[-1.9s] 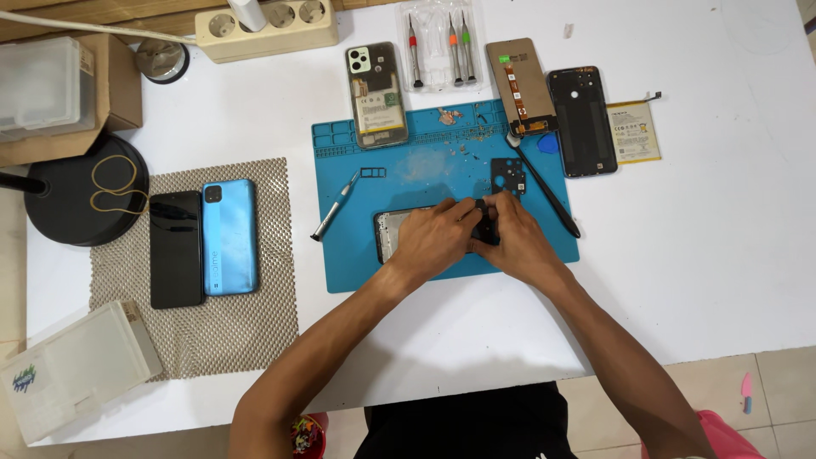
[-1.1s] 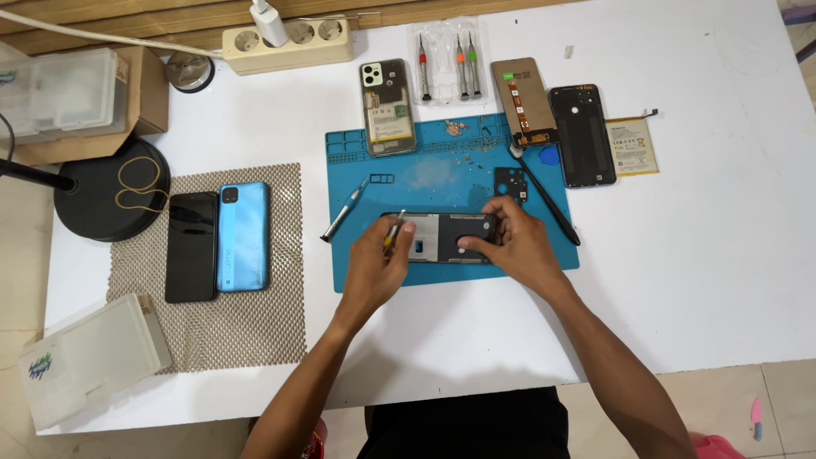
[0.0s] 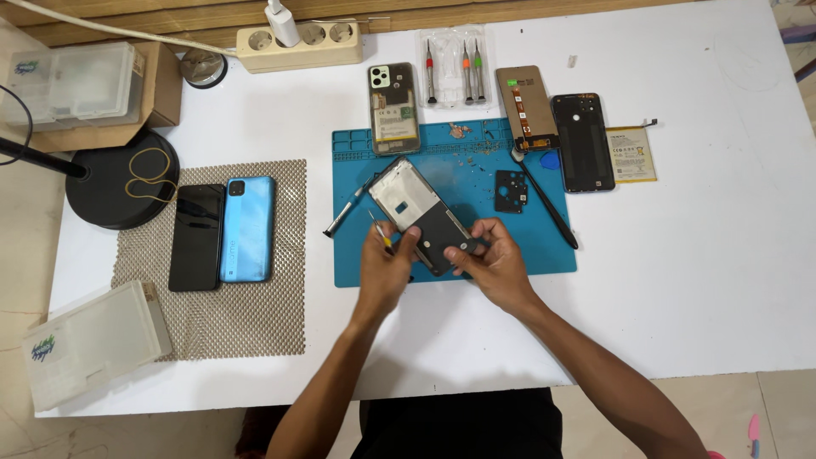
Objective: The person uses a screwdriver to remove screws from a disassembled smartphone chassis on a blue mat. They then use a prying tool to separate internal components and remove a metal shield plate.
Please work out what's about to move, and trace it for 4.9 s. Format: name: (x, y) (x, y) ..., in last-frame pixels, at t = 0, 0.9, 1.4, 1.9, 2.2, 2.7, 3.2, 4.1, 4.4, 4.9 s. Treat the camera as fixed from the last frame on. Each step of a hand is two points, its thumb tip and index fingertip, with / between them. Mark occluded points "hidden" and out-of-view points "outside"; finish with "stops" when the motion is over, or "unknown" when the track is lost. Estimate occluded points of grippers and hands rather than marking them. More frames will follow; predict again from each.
black and silver smartphone chassis: (423, 217) (435, 229) (435, 227) (431, 225) (431, 225) (431, 225) (432, 224) (432, 226) (433, 225) (432, 233)
small screwdriver with yellow grip: (384, 237) (426, 201) (422, 203) hidden hidden hidden hidden (366, 217) (366, 215) (367, 227)
left hand: (416, 223)/(399, 233) (433, 220)/(429, 205) (434, 215)/(423, 205) (367, 224)/(360, 226) (371, 229)/(366, 220) (362, 229)/(370, 215) (359, 220)/(367, 211) (372, 215)/(366, 217) (368, 214)/(364, 216) (368, 225)/(364, 228)
right hand: (452, 251)/(469, 235) (515, 202)/(510, 225) (448, 255)/(453, 217) (438, 257)/(434, 227) (437, 255)/(434, 229) (444, 256)/(431, 237) (446, 254)/(431, 240) (449, 256)/(433, 241) (444, 258)/(434, 242) (421, 270)/(415, 235)

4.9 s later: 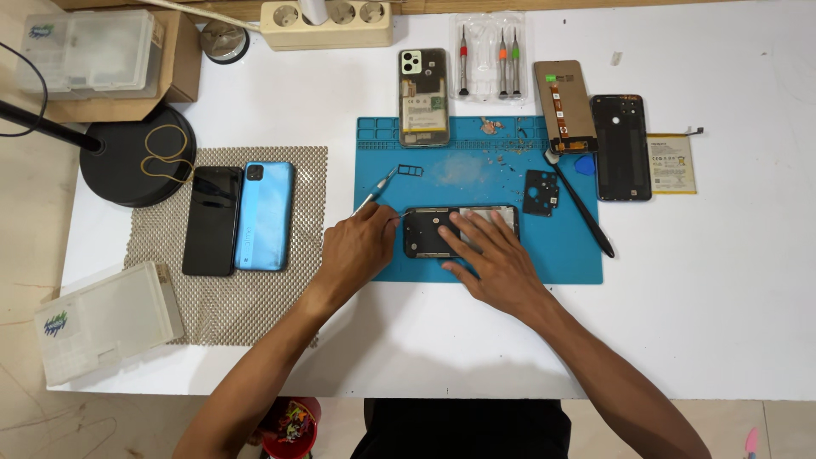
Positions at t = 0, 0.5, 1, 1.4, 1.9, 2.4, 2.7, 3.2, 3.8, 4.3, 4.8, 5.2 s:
small screwdriver with yellow grip: (393, 222) hidden hidden hidden hidden hidden hidden hidden hidden (414, 220) (402, 221) (392, 221)
left hand: (394, 220)/(389, 222) (402, 216)/(397, 219) (426, 215)/(418, 217) (419, 213)/(411, 215) (430, 214)/(420, 217) (450, 213)/(440, 216) (473, 214)/(461, 216) (461, 215)/(451, 216) (450, 215)/(439, 219) (429, 214)/(419, 217) (451, 216)/(440, 220) (406, 217)/(394, 222)
right hand: (445, 269)/(441, 233) (449, 266)/(438, 241) (450, 266)/(438, 244) (452, 265)/(440, 243) (454, 266)/(444, 246) (455, 264)/(444, 246) (458, 267)/(452, 262) (458, 266)/(450, 260) (454, 268)/(442, 249) (452, 267)/(443, 248) (456, 266)/(447, 255) (451, 267)/(441, 248)

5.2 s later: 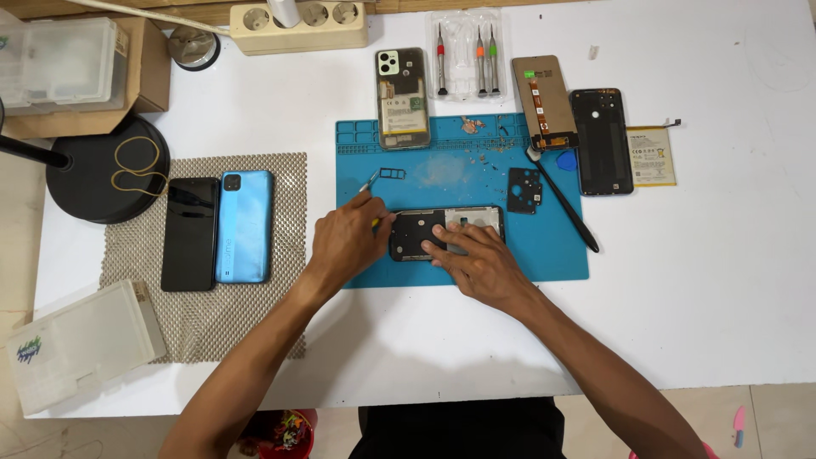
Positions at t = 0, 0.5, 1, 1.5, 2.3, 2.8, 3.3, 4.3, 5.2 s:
left hand: (390, 218)/(377, 224) (428, 215)/(415, 220) (381, 216)/(369, 223) (395, 217)/(383, 220) (441, 212)/(427, 218) (473, 209)/(458, 216) (486, 208)/(472, 213) (491, 209)/(478, 213) (491, 211)/(479, 217)
right hand: (438, 267)/(426, 248) (440, 267)/(427, 253) (441, 266)/(427, 249) (440, 267)/(426, 250) (447, 265)/(434, 256) (449, 265)/(440, 261) stops

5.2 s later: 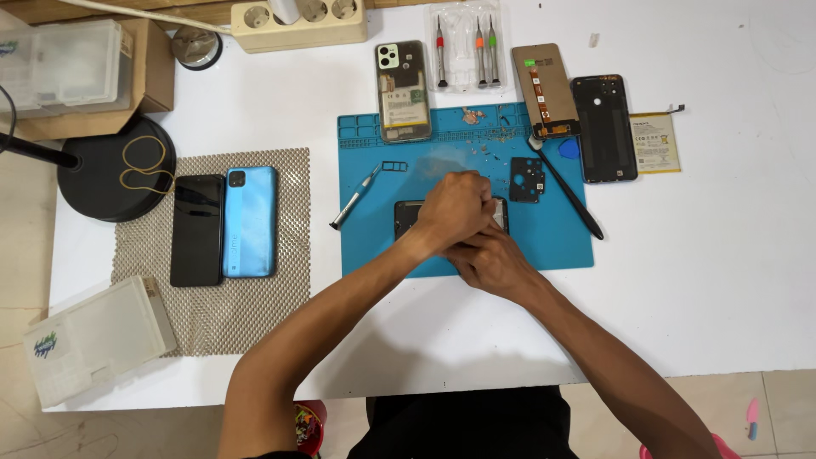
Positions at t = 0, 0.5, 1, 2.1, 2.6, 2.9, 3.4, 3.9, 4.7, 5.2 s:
right hand: (449, 255)/(440, 252) (452, 252)/(450, 254) (453, 251)/(458, 256) (448, 252)/(433, 244) (489, 240)/(516, 204) (479, 257)/(503, 208) (482, 255)/(501, 209) (482, 257)/(502, 205) (481, 251)/(503, 207) (480, 252)/(500, 216)

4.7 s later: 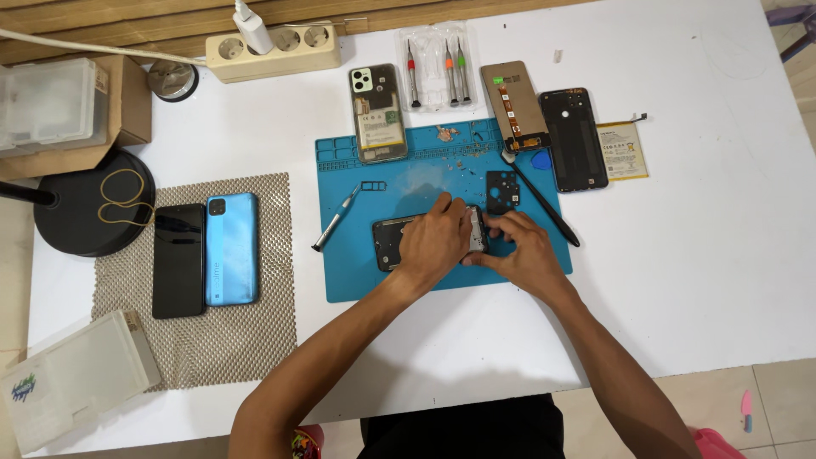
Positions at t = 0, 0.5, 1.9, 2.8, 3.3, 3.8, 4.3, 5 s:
left hand: (470, 213)/(456, 218) (466, 222)/(459, 226) (467, 220)/(461, 222) (470, 236)/(461, 235) (469, 219)/(460, 220) (470, 223)/(463, 224) (455, 224)/(440, 222) (450, 225)/(438, 215)
right hand: (467, 269)/(486, 225) (466, 270)/(484, 233) (467, 267)/(484, 232) (470, 264)/(484, 228) (466, 270)/(485, 232) (467, 268)/(484, 232) (474, 237)/(485, 223) (478, 212)/(488, 215)

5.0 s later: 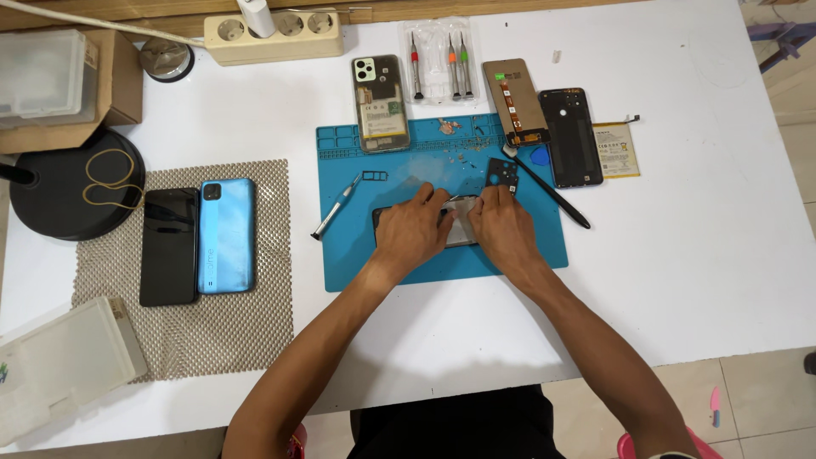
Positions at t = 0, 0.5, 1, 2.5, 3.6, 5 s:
left hand: (452, 214)/(440, 204) (452, 214)/(440, 204) (454, 214)/(442, 203) (466, 204)/(454, 208) (468, 212)/(456, 213) (459, 228)/(452, 227)
right hand: (477, 203)/(487, 206) (479, 205)/(487, 204) (477, 171)/(484, 169) (466, 231)/(480, 216) (466, 244)/(480, 211) (466, 255)/(483, 195)

